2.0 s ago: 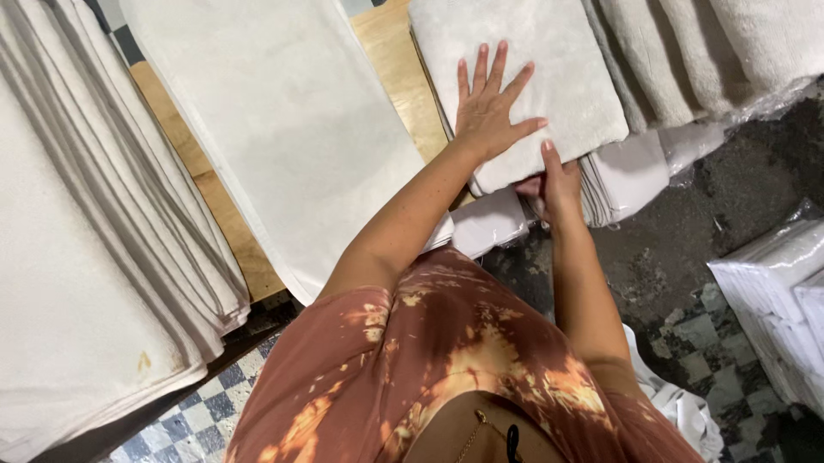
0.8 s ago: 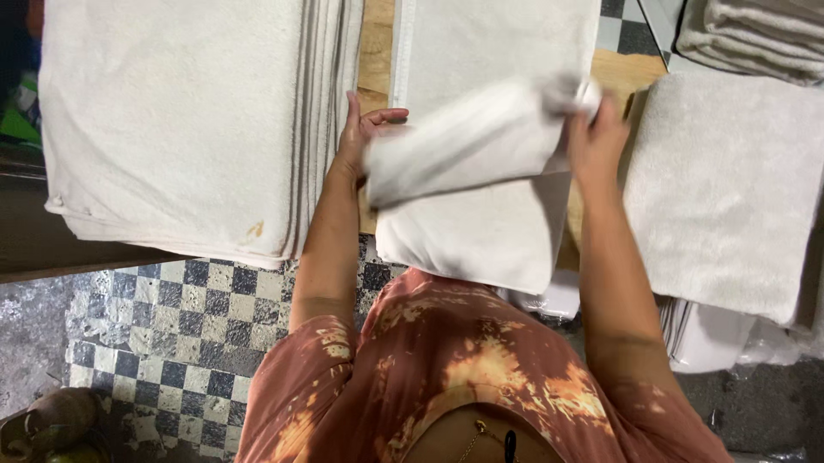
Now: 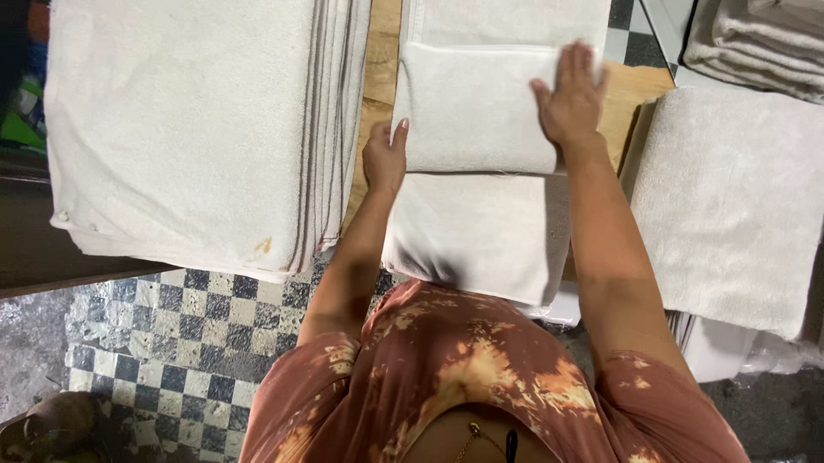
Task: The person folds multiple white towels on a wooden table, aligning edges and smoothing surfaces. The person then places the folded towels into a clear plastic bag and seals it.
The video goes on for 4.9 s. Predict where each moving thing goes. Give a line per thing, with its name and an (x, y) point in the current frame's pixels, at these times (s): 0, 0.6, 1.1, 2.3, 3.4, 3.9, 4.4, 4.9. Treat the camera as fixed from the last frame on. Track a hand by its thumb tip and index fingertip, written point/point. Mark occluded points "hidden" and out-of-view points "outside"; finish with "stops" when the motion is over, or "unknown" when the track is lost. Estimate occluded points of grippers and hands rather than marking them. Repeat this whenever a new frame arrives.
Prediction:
white towel: (483, 103) (495, 104) (508, 143) (768, 226) (764, 174) stops
white towel: (476, 234) (476, 234) (476, 234) (476, 234) (476, 234) (504, 146) (504, 80) (501, 80)
left hand: (409, 125)/(391, 127) (402, 149)/(405, 119) (408, 199)/(384, 157) (738, 90)/(726, 32) (532, 193)/(552, 196) (371, 113)/(421, 129) (411, 85)/(420, 103) (429, 127)/(411, 99)
right hand: (527, 84)/(559, 47) (592, 139)/(586, 125) (623, 132)/(645, 103) (749, 287)/(765, 317) (578, 233)/(589, 209) (561, 242)/(544, 229) (600, 62)/(619, 56) (529, 106)/(565, 60)

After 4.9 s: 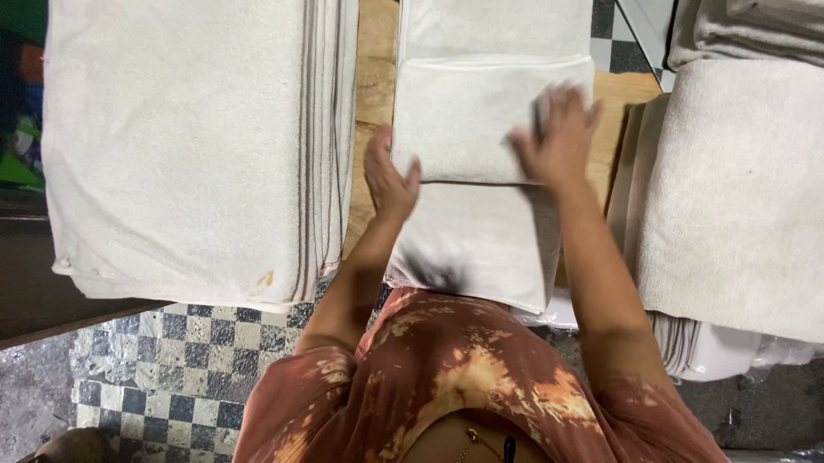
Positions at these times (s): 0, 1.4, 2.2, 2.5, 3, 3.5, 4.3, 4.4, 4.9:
white towel: (483, 116) (502, 94) (733, 236) (738, 233) (750, 193) stops
white towel: (474, 242) (474, 242) (474, 242) (474, 242) (474, 242) (458, 177) (479, 118) (476, 119) (465, 107)
left hand: (418, 159)/(398, 133) (414, 130)/(383, 120) (649, 117)/(647, 80) (743, 211)/(755, 128) (757, 237)/(782, 206) (428, 167)/(463, 165) (343, 122)/(394, 137) (371, 126)/(396, 134) (404, 114)/(394, 118)
right hand: (512, 137)/(546, 92) (590, 67)/(608, 79) (796, 342)/(805, 330) (800, 323)/(799, 336) (781, 253)/outside (522, 290)/(495, 269) (571, 91)/(576, 98) (569, 83)/(576, 92) (528, 88)/(543, 55)

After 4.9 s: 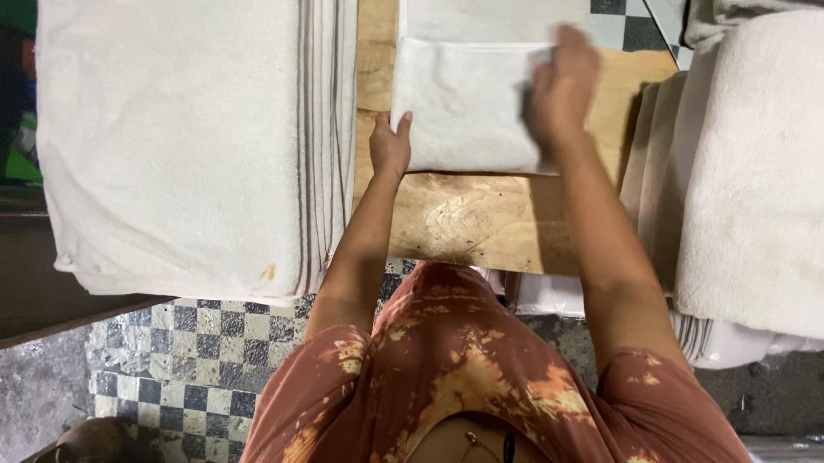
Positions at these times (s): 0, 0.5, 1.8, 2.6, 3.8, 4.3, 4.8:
white towel: (470, 100) (483, 91) (470, 123) (792, 228) (730, 195) stops
left hand: (407, 110)/(397, 114) (409, 165)/(407, 131) (411, 157)/(406, 157) (745, 128)/(685, 74) (569, 282)/(571, 227) (625, 404)/(635, 393) (623, 390)/(631, 381)
right hand: (534, 79)/(550, 43) (525, 167)/(535, 124) (547, 157)/(538, 153) outside (704, 331)/(765, 319) (668, 394)/(691, 384) (744, 380)/(742, 375)

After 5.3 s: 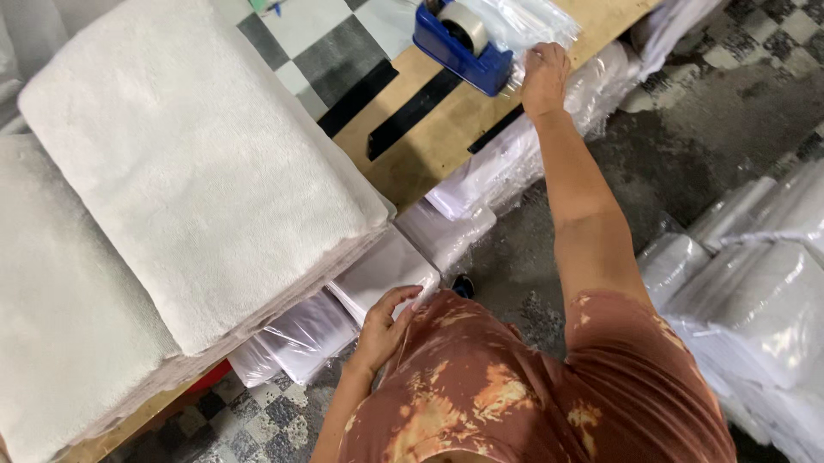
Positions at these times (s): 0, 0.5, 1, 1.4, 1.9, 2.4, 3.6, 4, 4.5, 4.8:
clear plastic bag: (521, 23) outside outside outside outside outside outside outside outside (770, 35)
left hand: (416, 305)/(419, 290) (481, 258)/(478, 245) (572, 45)/(540, 17) (554, 16)/outside outside outside outside outside outside (742, 57)/(733, 2)
right hand: (531, 70)/(526, 59) (510, 8)/outside outside outside outside outside outside outside outside outside

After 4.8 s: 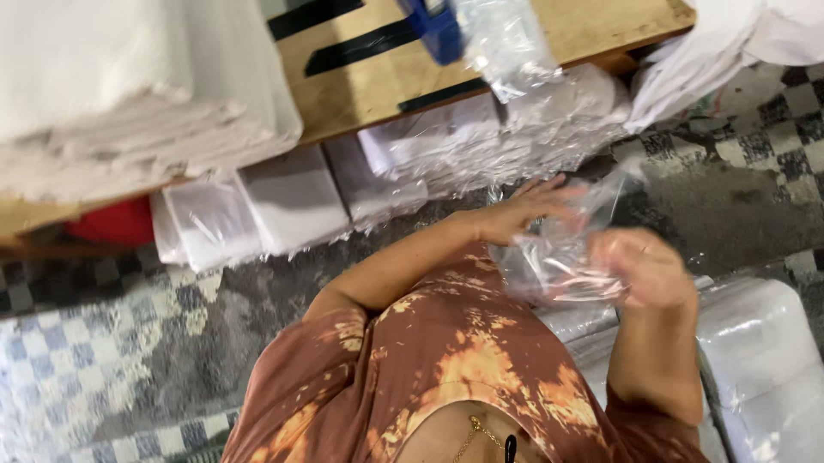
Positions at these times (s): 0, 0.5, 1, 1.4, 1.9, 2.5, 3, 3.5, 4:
stack of folded white towels: hidden (50, 80) (50, 80) (50, 80) (50, 80) (50, 80) (50, 80) (50, 80) (340, 9)
clear plastic bag: (566, 251) (485, 171) (401, 156) (387, 140) (366, 123) (324, 135) (258, 190) (234, 203) (199, 156)
left hand: (552, 255)/(579, 212) (386, 212)/(403, 212) (331, 227)/(338, 220) (340, 218)/(346, 209) (322, 189)/(333, 195) (273, 170)/(276, 187) (83, 214)/(96, 214) (172, 177)/(159, 174) (48, 156)/(27, 130)
right hand: (620, 247)/(601, 272) (593, 70)/(576, 96) (465, 46)/(472, 78) (417, 6)/(432, 40) outside (289, 164)/(294, 165) (361, 108)/(371, 97) (256, 177)/(268, 165) (408, 81)/(423, 77)

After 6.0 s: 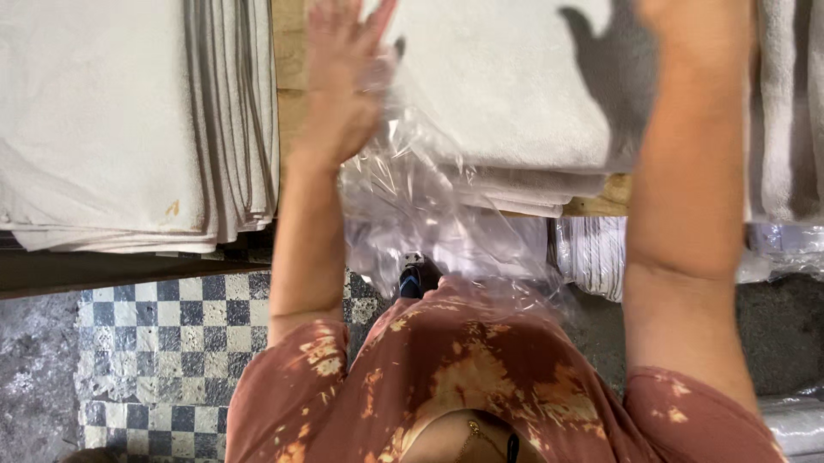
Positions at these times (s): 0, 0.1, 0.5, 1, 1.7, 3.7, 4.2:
white towel: (515, 77) (494, 80) stops
stack of folded white towels: (515, 116) (502, 114) (504, 103) stops
clear plastic bag: (431, 212) (441, 223) (440, 217) (436, 236) (432, 231) (326, 64) outside
left hand: (387, 75)/(386, 20) (401, 97)/(410, 38) (401, 112)/(408, 64) (308, 208)/(324, 187) (282, 227)/(286, 220) (157, 20)/outside outside

